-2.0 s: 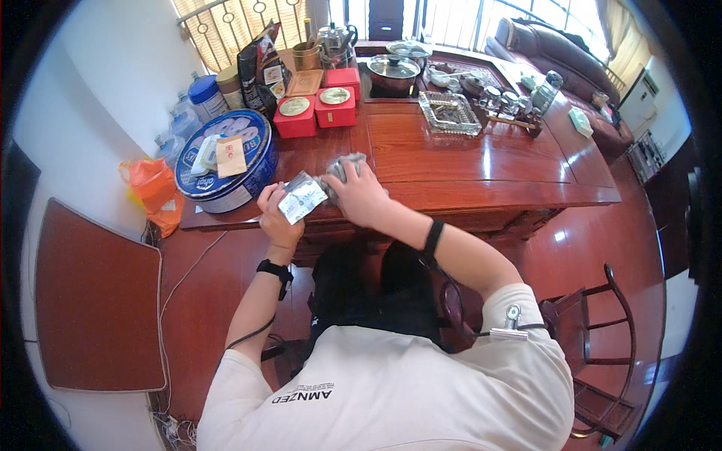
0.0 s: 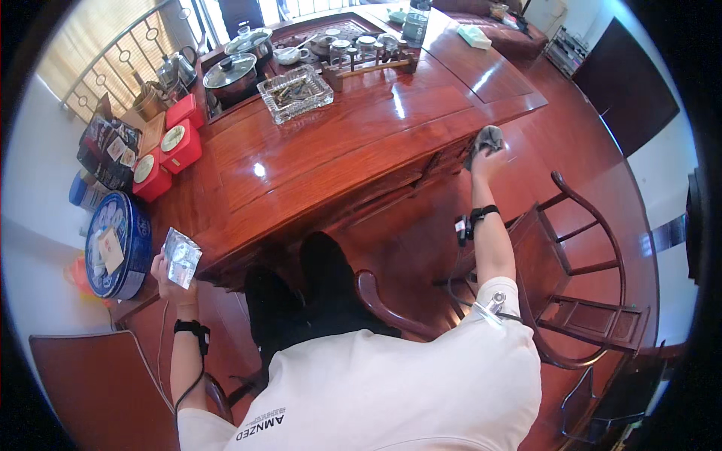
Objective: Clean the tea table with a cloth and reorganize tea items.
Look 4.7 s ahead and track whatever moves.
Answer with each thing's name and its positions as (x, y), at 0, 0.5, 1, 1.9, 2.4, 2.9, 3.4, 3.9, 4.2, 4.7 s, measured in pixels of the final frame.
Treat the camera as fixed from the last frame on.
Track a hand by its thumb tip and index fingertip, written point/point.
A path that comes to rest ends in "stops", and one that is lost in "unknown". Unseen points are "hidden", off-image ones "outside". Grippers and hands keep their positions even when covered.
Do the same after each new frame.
silver foil tea packet: (182, 257) (179, 257) (182, 260) (222, 173) (297, 154) (297, 154) (297, 154) (298, 148) (343, 133) (378, 119)
gray cleaning cloth: (486, 142) (397, 176) (454, 151) (383, 192) (311, 231) (267, 248) (168, 303) (131, 326) (103, 304) (127, 301)
left hand: (182, 261)/(163, 256) (181, 262)/(162, 256) (183, 264)/(164, 259) (218, 173)/(206, 175) (276, 237)/(254, 208) (250, 270)/(266, 265) (172, 312)/(168, 302) (134, 334)/(123, 324) (113, 317)/(101, 308) (141, 311)/(135, 306)
right hand: (484, 145)/(494, 141) (404, 159)/(410, 156) (447, 137)/(454, 152) (380, 181)/(396, 165) (307, 216)/(303, 216) (296, 226)/(292, 237) (329, 177)/(330, 187) (319, 171)/(308, 140) (370, 152)/(358, 125) (392, 140)/(389, 117)

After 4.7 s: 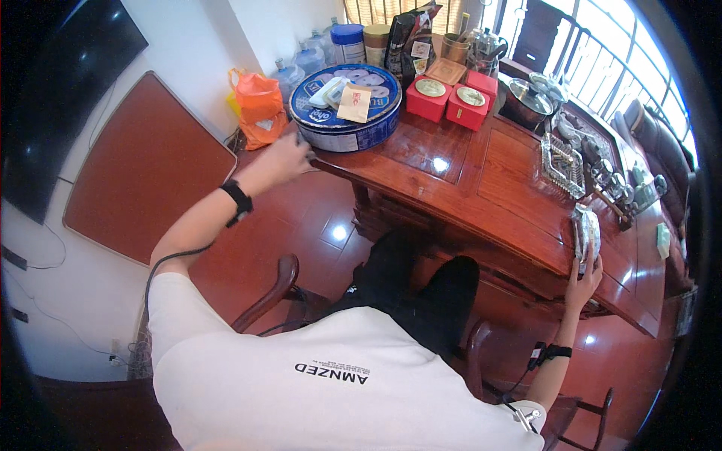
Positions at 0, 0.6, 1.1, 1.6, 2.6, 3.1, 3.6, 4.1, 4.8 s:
silver foil tea packet: (587, 238) (585, 235) (582, 235) (585, 234) (587, 232) (586, 232) (585, 233) (588, 239) (612, 255)
gray cleaning cloth: (302, 142) (447, 176) (413, 133) (499, 160) (512, 158) (536, 189) (462, 155) (419, 138) (525, 199)
left hand: (306, 161)/(304, 152) (464, 211)/(468, 194) (437, 157)/(429, 126) (504, 192)/(512, 169) (504, 183)/(520, 171) (546, 224)/(552, 199) (478, 181)/(473, 160) (436, 157)/(437, 136) (500, 228)/(519, 209)
right hand: (578, 259)/(591, 243) (576, 256)/(589, 241) (573, 258)/(588, 241) (573, 260)/(588, 245) (570, 260)/(586, 242) (570, 258)/(586, 241) (571, 258)/(586, 241) (577, 260)/(593, 244) (518, 226)/(524, 200)

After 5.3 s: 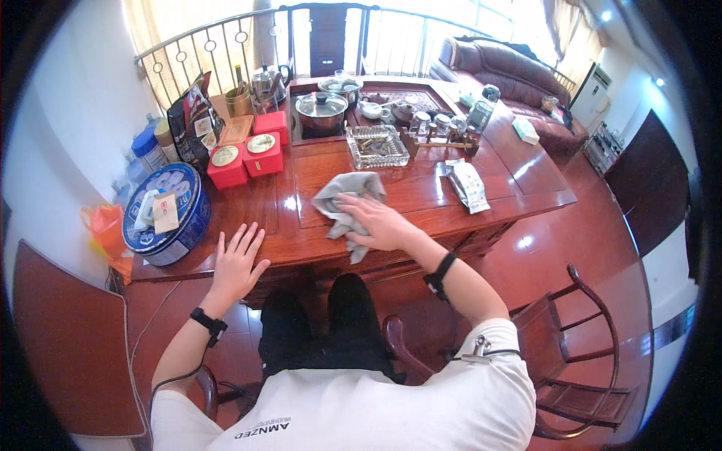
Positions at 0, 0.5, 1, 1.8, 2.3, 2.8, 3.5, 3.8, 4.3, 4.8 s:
silver foil tea packet: (467, 186) (514, 185) stops
gray cleaning cloth: (350, 203) (477, 179) (332, 227) (464, 179) (428, 182) (491, 169) (484, 204) (424, 229) (491, 204) (411, 218)
right hand: (350, 238)/(340, 204) (470, 193)/(471, 179) (332, 264)/(332, 247) (454, 183)/(462, 174) (429, 194)/(429, 180) (485, 173)/(492, 167) (479, 210)/(488, 202) (421, 242)/(433, 233) (483, 206)/(494, 203) (406, 232)/(413, 223)

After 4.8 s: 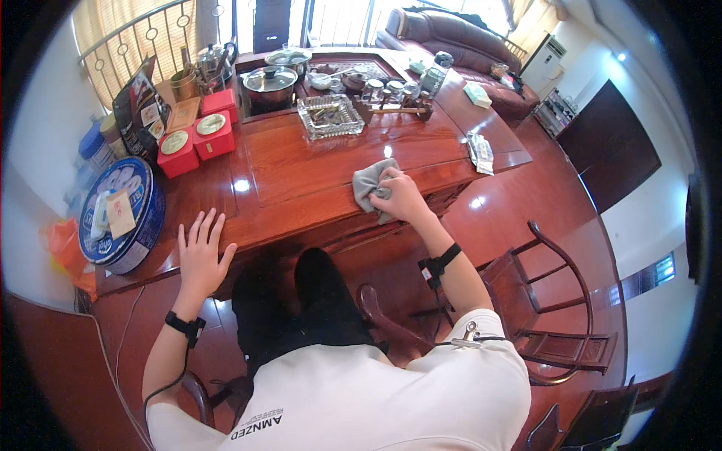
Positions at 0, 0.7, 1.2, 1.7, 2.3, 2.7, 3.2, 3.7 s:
silver foil tea packet: (481, 153) (499, 143) (492, 138) stops
gray cleaning cloth: (375, 185) (477, 156) (438, 113) (447, 127) (472, 169) (380, 188) (421, 168) (465, 141)
left hand: (232, 245)/(219, 215) (228, 254)/(216, 222) (226, 255)/(211, 229) (227, 253)/(214, 224) (228, 248)/(219, 216) (227, 246)/(218, 215) (225, 248)/(217, 216) (226, 256)/(208, 225)
right hand: (371, 200)/(376, 190) (473, 156)/(480, 152) (433, 119)/(437, 113) (443, 134)/(448, 128) (466, 176)/(472, 173) (379, 206)/(385, 198) (419, 177)/(425, 171) (463, 145)/(467, 142)

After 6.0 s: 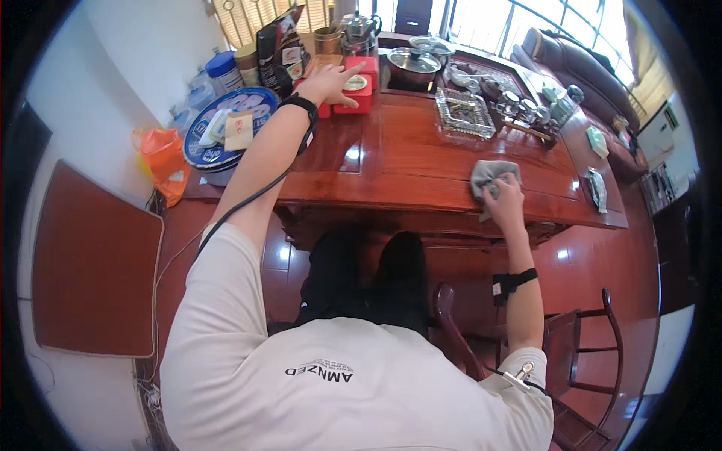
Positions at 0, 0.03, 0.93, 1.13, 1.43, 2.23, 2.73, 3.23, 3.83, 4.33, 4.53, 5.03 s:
gray cleaning cloth: (493, 180) (504, 184) (529, 190) (471, 193) (416, 174) (373, 150) (365, 142) (374, 121) (361, 125) (371, 132) stops
red tea tin with gold lid: (353, 94) (356, 94) (383, 154) (377, 156) (377, 151) (386, 158) (391, 163) (387, 154) stops
left hand: (360, 106)/(369, 66) (359, 105)/(368, 62) (389, 182)/(380, 125) (387, 180)/(363, 117) (388, 180)/(348, 113) (390, 173)/(366, 118) (393, 177)/(372, 126) (397, 177)/(345, 118) (394, 177)/(348, 121) (394, 180)/(351, 122) (395, 178)/(355, 126) (396, 180)/(352, 127)
right hand: (481, 191)/(489, 189) (495, 192)/(503, 190) (521, 191)/(537, 172) (469, 201)/(474, 172) (420, 171)/(414, 148) (370, 167)/(377, 123) (364, 149)/(364, 118) (373, 130)/(381, 103) (363, 129)/(373, 110) (370, 134)/(379, 102) (369, 139)/(367, 112) (362, 141)/(371, 113)

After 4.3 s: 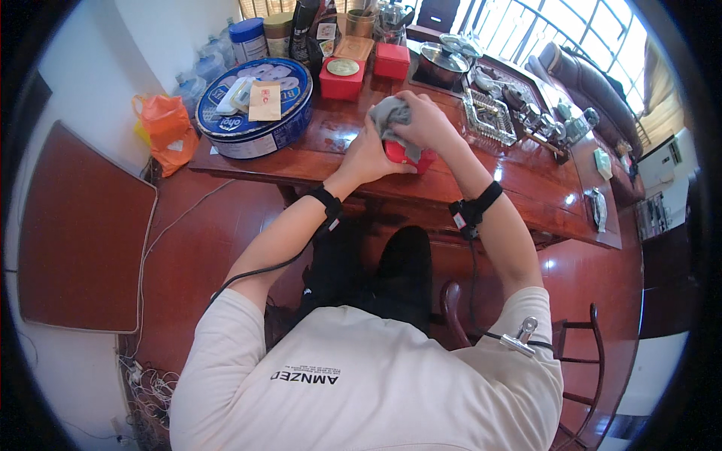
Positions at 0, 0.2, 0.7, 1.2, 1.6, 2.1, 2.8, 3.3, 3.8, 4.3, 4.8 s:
gray cleaning cloth: (393, 118) (388, 119) (385, 117) (425, 114) (431, 125) (405, 104) (411, 110) (428, 139) (427, 139) (430, 130) (428, 138)
red tea tin with gold lid: (410, 150) (409, 146) (410, 147) (411, 144) (407, 143) (405, 141) (404, 141) stops
left hand: (413, 170)/(373, 106) (414, 168)/(377, 111) (416, 170)/(374, 112) (418, 171)/(379, 107) (414, 170)/(388, 113) stops
right hand: (392, 120)/(403, 89) (390, 126)/(388, 98) (382, 127)/(391, 99) (422, 123)/(428, 104) (428, 129)/(435, 104) (406, 117)/(398, 94) (411, 109)/(418, 97) (426, 138)/(442, 143) (428, 135)/(442, 140) (430, 132)/(444, 133) (429, 139)/(444, 140)

